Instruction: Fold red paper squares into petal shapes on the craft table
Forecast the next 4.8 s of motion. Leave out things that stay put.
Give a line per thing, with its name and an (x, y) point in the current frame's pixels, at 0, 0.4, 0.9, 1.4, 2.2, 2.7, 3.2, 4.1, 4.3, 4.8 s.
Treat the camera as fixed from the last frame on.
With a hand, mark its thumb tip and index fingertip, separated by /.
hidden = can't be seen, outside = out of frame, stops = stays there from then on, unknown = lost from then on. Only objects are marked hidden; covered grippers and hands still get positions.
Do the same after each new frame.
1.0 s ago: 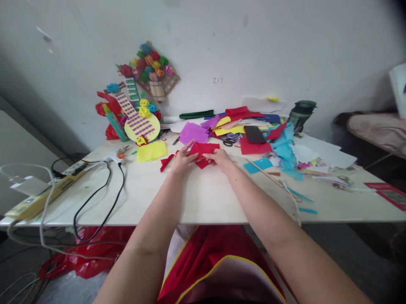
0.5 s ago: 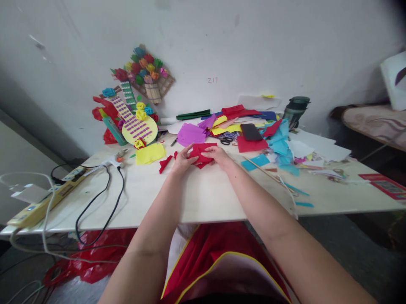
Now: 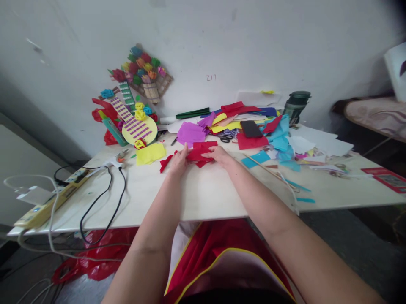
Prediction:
red crepe paper square: (195, 155) (196, 153) (197, 155) (197, 153) (196, 153) (197, 153) (197, 153) (200, 155) (202, 158) (203, 161)
left hand: (190, 145)/(197, 149) (199, 155)/(199, 159) (198, 154)/(198, 154) (195, 151)/(193, 153) (195, 150)/(194, 153) (199, 151)/(198, 156) (197, 150)/(197, 155) (198, 154)/(198, 154) (201, 159)/(197, 160) (204, 162)/(196, 165)
right hand: (199, 155)/(206, 154) (200, 153)/(205, 152) (199, 155)/(205, 153) (202, 144)/(202, 152) (196, 155)/(197, 156) (195, 157)/(197, 157) (194, 159)/(196, 161) (202, 146)/(203, 144) (200, 154)/(201, 149) (200, 159)/(202, 156)

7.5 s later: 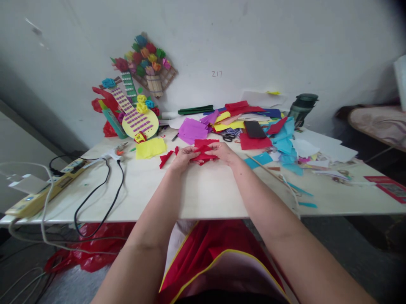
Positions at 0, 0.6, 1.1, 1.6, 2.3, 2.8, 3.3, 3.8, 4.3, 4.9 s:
right hand: (203, 153)/(204, 150) (207, 152)/(203, 150) (209, 151)/(204, 151) (203, 149)/(208, 155) (204, 151)/(210, 154) (203, 152)/(209, 154) (203, 152)/(206, 153) (204, 152)/(206, 154) (203, 152)/(207, 155) (207, 143)/(207, 151)

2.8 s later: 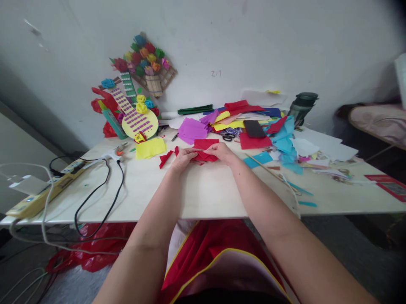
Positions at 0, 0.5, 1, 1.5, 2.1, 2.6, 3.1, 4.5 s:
left hand: (199, 154)/(204, 151) (195, 150)/(203, 153) (198, 148)/(202, 155) (202, 153)/(200, 156) (199, 151)/(199, 154) (192, 145)/(200, 150) (197, 150)/(200, 150) (203, 154)/(199, 154)
right hand: (203, 151)/(209, 154) (203, 152)/(205, 153) (204, 152)/(206, 154) (202, 151)/(207, 155) (207, 142)/(207, 150) (200, 153)/(206, 153) stops

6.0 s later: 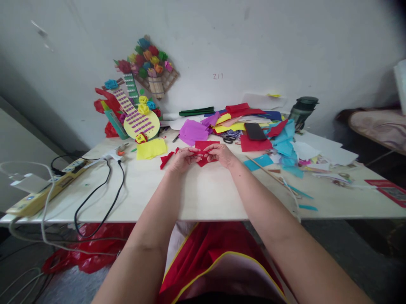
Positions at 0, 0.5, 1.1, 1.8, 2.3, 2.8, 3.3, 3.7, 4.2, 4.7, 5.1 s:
left hand: (193, 153)/(198, 151) (196, 155)/(198, 151) (194, 154)/(197, 150) (192, 145)/(196, 148) (202, 154)/(196, 161) (199, 150)/(196, 158) (204, 152)/(200, 157) (203, 153)/(200, 159) (203, 156)/(201, 153) (201, 154)/(199, 152) (199, 152)/(200, 149)
right hand: (209, 153)/(205, 151) (203, 150)/(208, 151) (207, 151)/(207, 149) (205, 152)/(205, 149) (206, 148)/(205, 148) (207, 142)/(205, 153) (202, 147)/(208, 152) (207, 145)/(211, 150) (209, 144)/(214, 148) (212, 142)/(216, 147) (212, 142)/(215, 146)

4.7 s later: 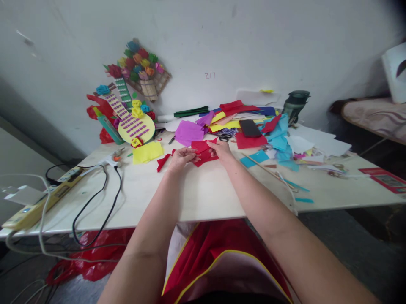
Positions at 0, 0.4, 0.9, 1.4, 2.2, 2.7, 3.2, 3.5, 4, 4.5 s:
red crepe paper square: (205, 152) (205, 152) (202, 153) (202, 154) (199, 158) (198, 157) (196, 155) (198, 157) stops
left hand: (196, 154)/(195, 152) (195, 153)/(196, 150) (199, 151)/(194, 160) (201, 153)/(193, 162) (202, 154)/(197, 159) (203, 156)/(196, 161) (204, 159)/(199, 164) (203, 155)/(198, 162) (203, 155)/(197, 161) (203, 157)/(200, 161)
right hand: (207, 142)/(211, 146) (207, 141)/(211, 146) (203, 144)/(208, 150) (203, 144)/(209, 151) (197, 150)/(205, 155) (197, 149)/(206, 155) (200, 149)/(205, 153) (198, 149)/(205, 154) (197, 148)/(207, 154) (197, 152)/(203, 153)

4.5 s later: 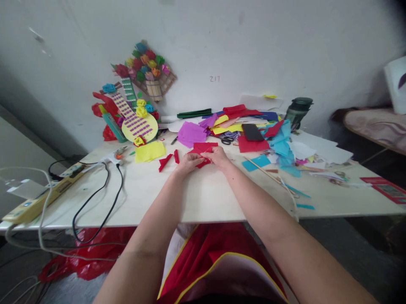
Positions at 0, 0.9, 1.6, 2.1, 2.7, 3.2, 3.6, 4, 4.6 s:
left hand: (205, 158)/(202, 162) (204, 160)/(200, 163) (204, 157)/(200, 161) (204, 155)/(198, 164) (195, 148)/(190, 164) (205, 158)/(200, 155) (204, 158)/(201, 152) (205, 160)/(203, 151) (206, 161)/(204, 152)
right hand: (200, 153)/(205, 155) (206, 144)/(209, 152) (200, 152)/(204, 156) (203, 151)/(206, 155) (208, 149)/(210, 152) (201, 152)/(206, 156) (201, 152)/(203, 153) (202, 152)/(208, 154) (204, 150)/(210, 154)

